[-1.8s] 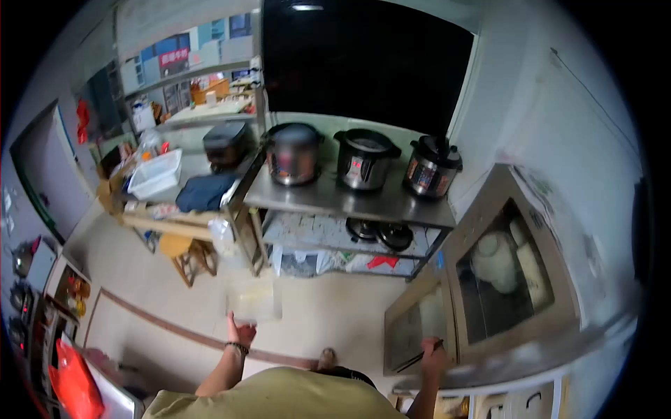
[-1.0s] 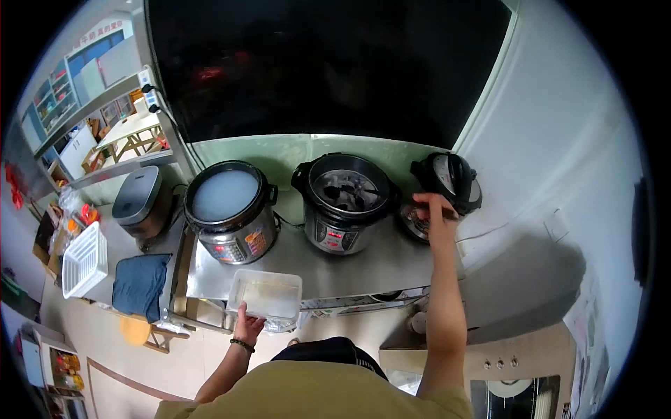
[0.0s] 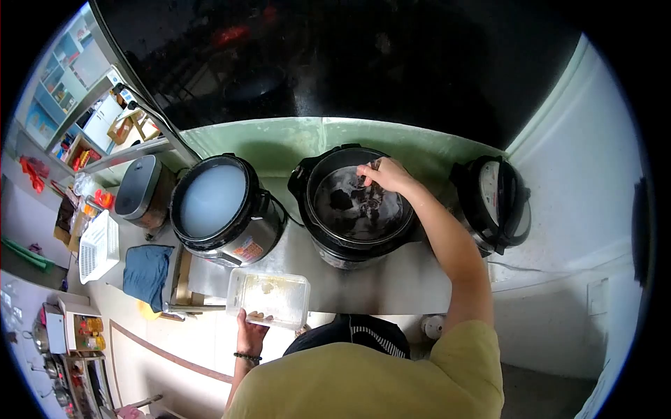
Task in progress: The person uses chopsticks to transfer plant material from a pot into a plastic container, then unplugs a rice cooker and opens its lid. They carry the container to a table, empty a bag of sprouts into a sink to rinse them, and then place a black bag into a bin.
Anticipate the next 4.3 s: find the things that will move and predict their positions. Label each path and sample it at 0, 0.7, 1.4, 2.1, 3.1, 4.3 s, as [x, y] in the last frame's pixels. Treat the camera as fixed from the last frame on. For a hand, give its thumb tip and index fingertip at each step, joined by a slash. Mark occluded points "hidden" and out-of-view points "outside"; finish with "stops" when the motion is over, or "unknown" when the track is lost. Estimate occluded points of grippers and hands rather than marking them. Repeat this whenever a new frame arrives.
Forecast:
clear plastic container: [268, 299] [258, 306] [244, 322] [259, 303] [253, 302] [344, 184]
pair of dark chopsticks: [371, 180] [369, 211] [347, 184] [375, 184] [451, 146] [402, 148]
bunch of brown plant stems: [356, 206] [351, 205] [350, 208] [361, 203] [364, 188] [362, 172]
left hand: [239, 311]/[259, 310] [229, 319]/[249, 321] [220, 338]/[239, 338] [231, 320]/[247, 314] [221, 315]/[241, 309] [303, 177]/[326, 186]
right hand: [360, 167]/[365, 176] [366, 216]/[368, 216] [338, 182]/[344, 187] [417, 160]/[406, 166] [498, 124]/[478, 119] [466, 120]/[444, 126]

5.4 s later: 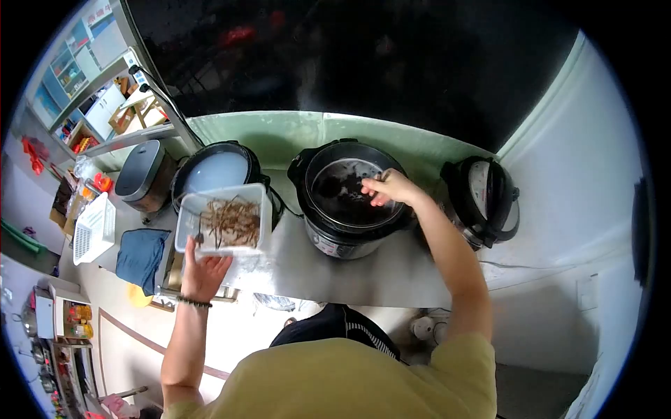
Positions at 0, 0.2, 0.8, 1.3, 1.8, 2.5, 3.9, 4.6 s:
clear plastic container: [223, 220] [232, 249] [277, 255] [294, 215] [301, 201] [299, 205] [254, 251] [279, 248]
pair of dark chopsticks: [369, 189] [360, 171] [370, 161] [407, 116] [361, 171] [388, 135] [362, 185] [374, 154]
bunch of brown plant stems: [231, 222] [238, 251] [284, 257] [304, 215] [309, 202] [308, 202] [261, 252] [287, 250]
left hand: [188, 238]/[219, 250] [199, 266]/[229, 275] [240, 266]/[263, 271] [256, 222]/[278, 228] [261, 205]/[288, 217] [263, 208]/[290, 220] [220, 270]/[254, 278] [244, 259]/[270, 267]
right hand: [364, 181]/[367, 191] [360, 154]/[359, 164] [395, 142]/[380, 148] [451, 106]/[433, 107] [398, 131]/[381, 146] [420, 94]/[401, 115] [356, 179]/[358, 192] [405, 140]/[395, 142]

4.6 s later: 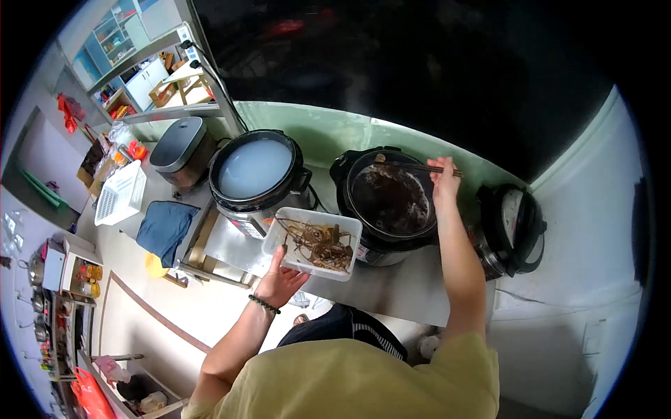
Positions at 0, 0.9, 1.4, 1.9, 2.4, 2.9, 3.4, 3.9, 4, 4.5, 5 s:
clear plastic container: [312, 243] [323, 235] [325, 227] [297, 233] [302, 238] [314, 231] [307, 232] [309, 235] stops
pair of dark chopsticks: [417, 167] [363, 243] [367, 251] [393, 195] [422, 174] [425, 196] [405, 181] [397, 184] [379, 218] [420, 188] [407, 175]
bunch of brown plant stems: [320, 246] [330, 235] [332, 229] [304, 234] [310, 239] [323, 233] [314, 234] stops
left hand: [277, 248]/[299, 260] [287, 239]/[311, 252] [286, 230]/[312, 245] [264, 243]/[292, 255] [268, 245]/[295, 258] [282, 236]/[304, 250] [275, 239]/[299, 254] [277, 241]/[300, 254] [280, 241]/[302, 252] [278, 242]/[302, 256] [277, 244]/[298, 256]
right hand: [449, 158]/[439, 158] [384, 290]/[377, 275] [384, 308]/[376, 293] [390, 196]/[391, 209] [448, 163]/[435, 165] [461, 172]/[442, 184] [407, 162]/[399, 169] [454, 159]/[436, 165] [412, 194]/[400, 208] [427, 170]/[422, 177] [456, 162]/[440, 164]

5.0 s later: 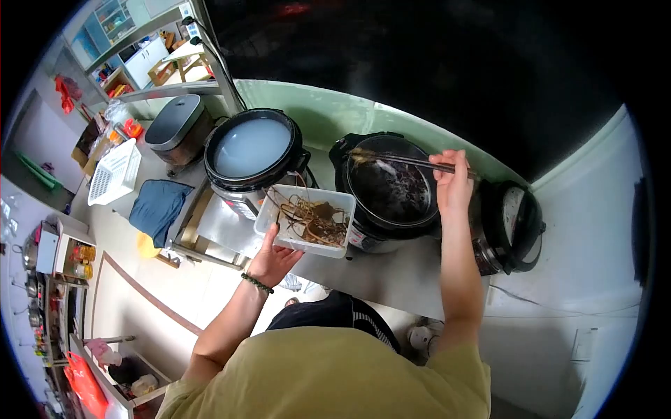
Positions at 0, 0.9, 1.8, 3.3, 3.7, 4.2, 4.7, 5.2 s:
pair of dark chopsticks: [411, 161] [426, 192] [419, 159] [425, 161] [417, 173] [407, 188] [414, 172] [412, 161]
right hand: [462, 153]/[446, 153] [434, 181]/[431, 193] [465, 157]/[451, 156] [468, 155]/[456, 155] [352, 174]/[347, 186] [408, 179]/[409, 187] [413, 159]/[418, 170] [427, 149]/[418, 150]

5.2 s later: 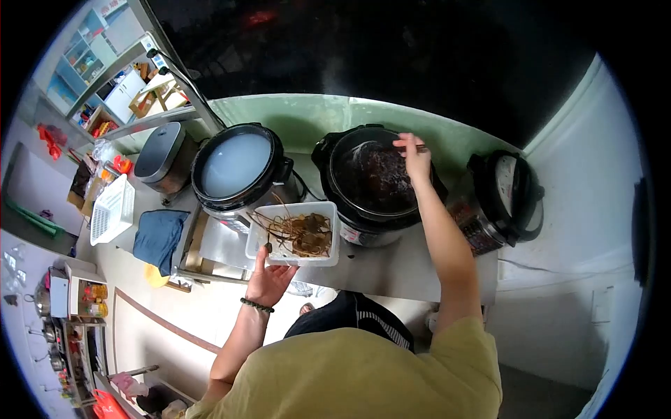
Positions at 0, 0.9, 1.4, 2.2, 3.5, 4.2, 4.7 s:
pair of dark chopsticks: [396, 150] [355, 226] [374, 168] [427, 165] [404, 147] [350, 229] [347, 236]
right hand: [409, 135]/[400, 138] [370, 225]/[362, 227] [372, 164]/[370, 173] [433, 144]/[425, 157] [432, 135]/[423, 137] [370, 243]/[360, 242] [379, 272]/[366, 266]

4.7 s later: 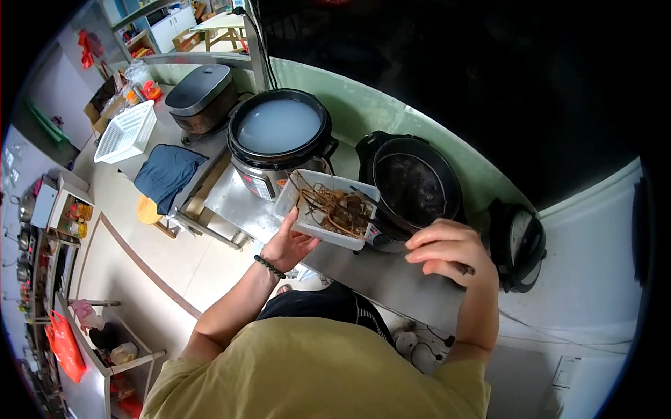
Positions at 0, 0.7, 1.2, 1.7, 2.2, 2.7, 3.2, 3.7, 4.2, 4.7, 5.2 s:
clear plastic container: [327, 208] [319, 208] [308, 207] [318, 210] [320, 208] [330, 212] [326, 210] [314, 212] [324, 210] [319, 208] [318, 210]
pair of dark chopsticks: [404, 225] [444, 194] [429, 184] [437, 165] [415, 211] [397, 226] [449, 206] [446, 175] [432, 205] [438, 177] [436, 182]
bunch of brown plant stems: [337, 209] [327, 210] [313, 209] [325, 212] [328, 209] [341, 213] [335, 212] [322, 214] [333, 210] [327, 211] [325, 212]
left hand: [293, 210]/[312, 224] [287, 212]/[308, 230] [273, 214]/[297, 232] [283, 214]/[304, 234] [289, 211]/[308, 228] [296, 209]/[315, 227] [292, 212]/[314, 229] [282, 217]/[303, 236] [294, 210]/[311, 229] [287, 212]/[308, 232] [284, 213]/[306, 233]
right hand: [420, 266]/[414, 256] [446, 187]/[444, 197] [425, 175]/[428, 187] [453, 158]/[442, 157] [421, 221]/[414, 218] [406, 263]/[399, 251] [453, 197]/[451, 205] [472, 172]/[462, 169] [471, 188]/[452, 199] [448, 162]/[440, 169] [432, 171]/[434, 185]

